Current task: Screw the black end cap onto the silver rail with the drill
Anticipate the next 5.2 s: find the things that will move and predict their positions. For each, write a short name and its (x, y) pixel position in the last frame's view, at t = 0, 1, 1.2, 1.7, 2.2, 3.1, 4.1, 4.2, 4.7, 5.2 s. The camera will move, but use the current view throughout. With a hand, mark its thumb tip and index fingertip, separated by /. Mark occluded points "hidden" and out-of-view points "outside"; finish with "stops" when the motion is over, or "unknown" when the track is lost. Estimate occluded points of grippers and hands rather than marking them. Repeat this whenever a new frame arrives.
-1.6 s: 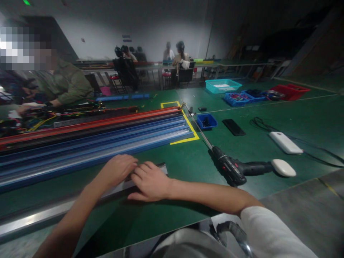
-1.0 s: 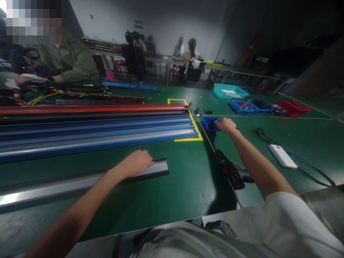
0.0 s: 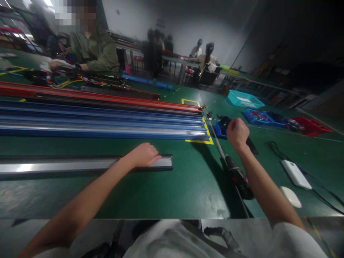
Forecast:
silver rail with black edges: (83, 166) (96, 165) (96, 165) (95, 165) (100, 166) (103, 166) (104, 166) (104, 164) (100, 165) (100, 165)
black end cap: hidden (180, 153) (180, 155) (179, 161) (177, 160) (171, 163) stops
right hand: (231, 123)/(229, 123) (187, 153)/(186, 152) (188, 154)/(186, 154) (187, 161)/(182, 161) (184, 168)/(179, 164) (178, 172)/(173, 167) (185, 162)/(182, 156) (203, 147)/(200, 143) (226, 132)/(223, 130) (221, 134)/(221, 133)

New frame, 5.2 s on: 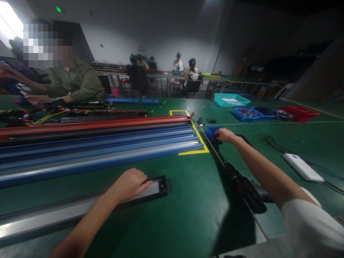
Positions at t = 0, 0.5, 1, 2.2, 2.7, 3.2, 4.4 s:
silver rail with black edges: (78, 210) (74, 212) (59, 215) (52, 216) (52, 216) (51, 215) (67, 211)
right hand: (215, 139)/(215, 138) (211, 133)/(213, 131) (210, 134)/(211, 131) (210, 137)/(210, 134) (212, 138)/(212, 134) (211, 138)/(212, 135) (214, 134)/(215, 130)

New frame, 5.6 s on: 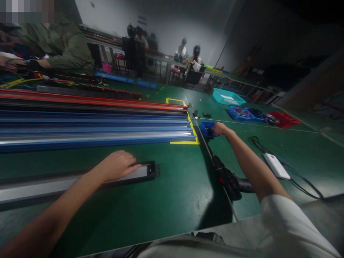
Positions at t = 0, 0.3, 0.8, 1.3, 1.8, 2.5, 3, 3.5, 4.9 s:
silver rail with black edges: (70, 183) (67, 183) (66, 183) (52, 185) (44, 186) (29, 193) (45, 184) (30, 175) (60, 181)
left hand: (139, 165)/(132, 166) (139, 165)/(133, 166) (140, 165)/(133, 166) (142, 164)/(133, 165) (143, 164)/(134, 165) (161, 183)/(163, 167) (155, 179)/(151, 174) (151, 179)/(154, 171) (150, 174)/(156, 154)

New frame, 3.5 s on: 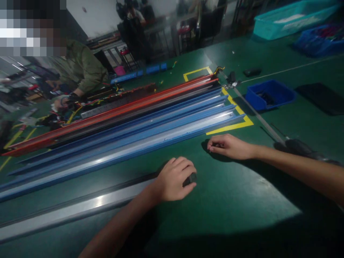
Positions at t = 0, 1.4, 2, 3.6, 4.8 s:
silver rail with black edges: (94, 203) (115, 209) (117, 206) (124, 202) (119, 201)
black end cap: (190, 179) (189, 170) (189, 173) (192, 175) (189, 169)
black cordless drill: (301, 150) (301, 150) (301, 150) (340, 180) hidden
left hand: (195, 184)/(196, 174) (193, 177)/(192, 153) (197, 185)/(193, 155) (191, 167)/(189, 171) (188, 162)/(190, 161)
right hand: (209, 150)/(209, 152) (207, 146)/(209, 148) (207, 148)/(209, 148) outside/(338, 165) unknown

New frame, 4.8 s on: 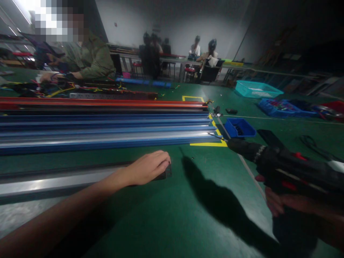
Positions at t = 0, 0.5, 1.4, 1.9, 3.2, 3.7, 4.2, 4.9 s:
silver rail with black edges: (83, 180) (85, 175) (85, 175) (85, 175) (85, 175) (85, 175) (85, 175) (72, 182)
black cordless drill: hidden (222, 158) (224, 162) (224, 163) (223, 159) (222, 159) (224, 160) (233, 163)
left hand: (168, 163)/(170, 165) (165, 158)/(169, 160) (161, 153)/(159, 152) (160, 149)/(160, 152) unknown

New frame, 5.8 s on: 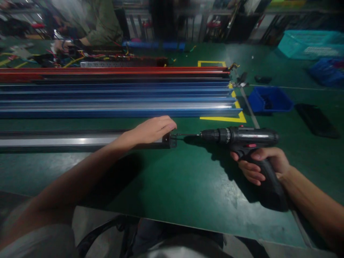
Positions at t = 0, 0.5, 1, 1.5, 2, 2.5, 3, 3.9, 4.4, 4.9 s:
silver rail with black edges: (86, 141) (88, 141) (91, 141) (96, 141) (96, 141) (97, 141) (97, 141) (96, 141) (97, 141) (92, 142)
black cordless drill: (250, 145) (247, 146) (246, 148) (247, 148) (248, 148) (246, 148) (246, 149) stops
left hand: (175, 126)/(176, 130) (172, 130)/(177, 134) (173, 136)/(175, 138) (173, 136)/(174, 138) (173, 136)/(174, 138) (173, 136)/(174, 138) (173, 135)/(172, 140) stops
right hand: (253, 157)/(238, 157) (251, 158)/(237, 159) (250, 160)/(236, 160) (251, 160)/(236, 161) (253, 160)/(236, 162) (251, 161)/(234, 163) (251, 161)/(231, 163) (247, 163)/(236, 168) stops

